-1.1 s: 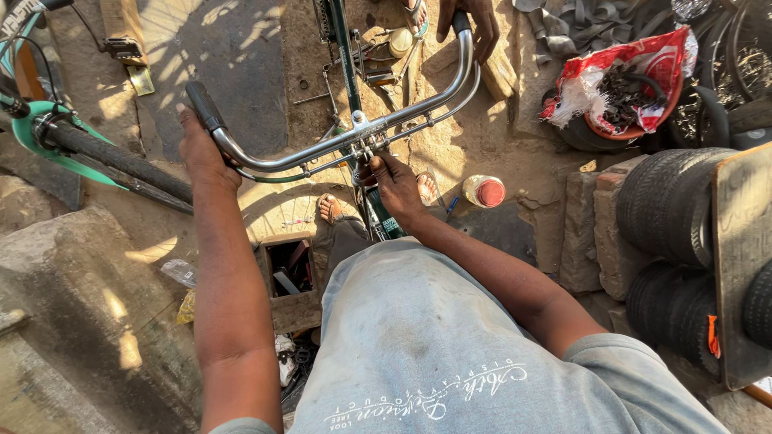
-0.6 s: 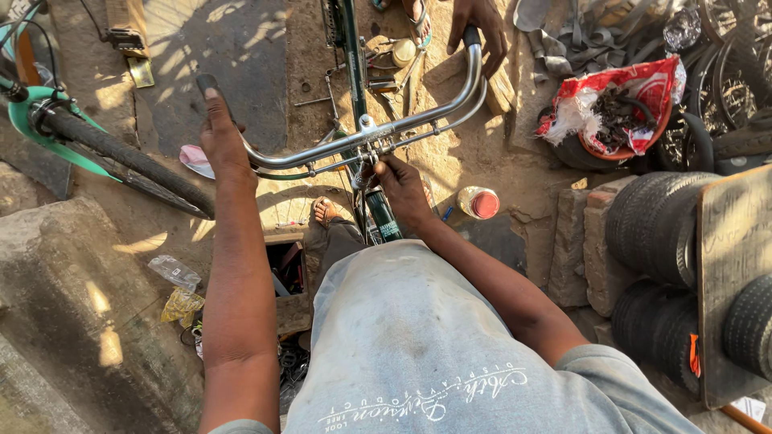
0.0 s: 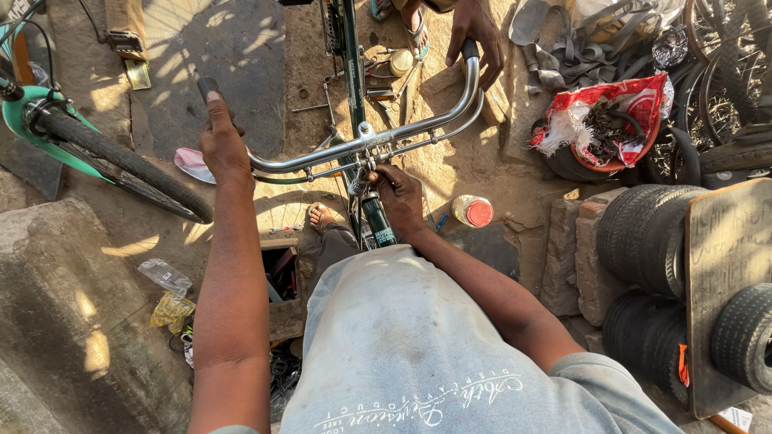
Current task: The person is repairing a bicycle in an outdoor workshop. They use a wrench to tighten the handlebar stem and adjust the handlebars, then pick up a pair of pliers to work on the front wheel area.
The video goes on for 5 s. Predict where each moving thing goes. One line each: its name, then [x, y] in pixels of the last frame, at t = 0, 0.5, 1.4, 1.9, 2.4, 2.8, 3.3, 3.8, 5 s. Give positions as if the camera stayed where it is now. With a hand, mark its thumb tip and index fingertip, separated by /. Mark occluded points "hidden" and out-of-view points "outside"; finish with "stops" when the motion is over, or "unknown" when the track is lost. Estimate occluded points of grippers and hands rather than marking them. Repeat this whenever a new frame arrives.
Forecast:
dark green bicycle with chrome handlebars: [367, 145] [365, 146] [348, 142] [356, 156] [376, 189] [423, 166] [430, 177] [445, 180] [363, 390]
small metal wrench: [370, 168] [371, 165] hidden hidden [460, 228] [495, 216] [480, 211] [496, 221] hidden
left hand: [211, 99]/[235, 116] [191, 116]/[234, 116] [189, 127]/[218, 126] [196, 134]/[230, 137] [408, 183]/[365, 155] [411, 187]/[370, 159] [407, 197]/[374, 163] [429, 172]/[390, 141] [425, 422]/[425, 421]
right hand: [371, 176]/[366, 175] [372, 171]/[368, 169] [370, 151]/[364, 160] [375, 162]/[374, 178] [454, 217]/[457, 225] [493, 223]/[495, 219] [477, 210]/[481, 204] [489, 223]/[491, 221] [344, 283]/[320, 282]

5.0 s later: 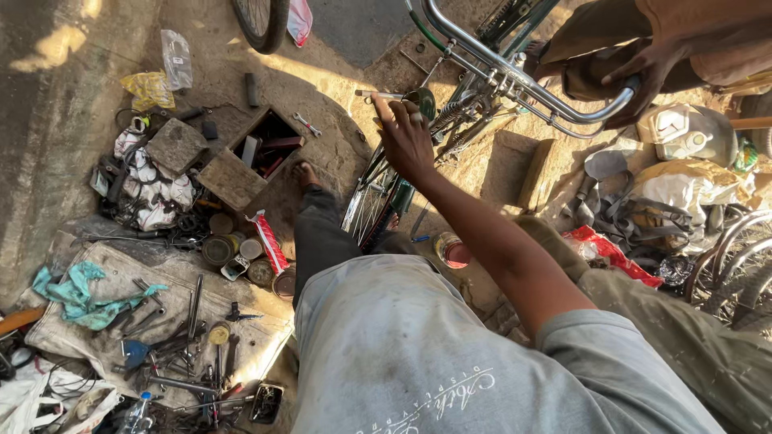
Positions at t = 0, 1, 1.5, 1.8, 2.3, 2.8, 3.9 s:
small metal wrench: hidden [334, 171] hidden hidden hidden [427, 222] [463, 275]
left hand: [292, 320]/[288, 324] [405, 256]/[405, 251] [426, 259]/[429, 262] [412, 256]/[417, 258] [415, 282]/[416, 284] [421, 266]/[418, 268] [395, 280]/[391, 279]
right hand: [379, 130]/[376, 98] [332, 176]/[315, 146] [286, 121]/[277, 70] [398, 220]/[387, 180] [452, 233]/[454, 224] [417, 225]/[416, 207] [447, 278]/[453, 284]

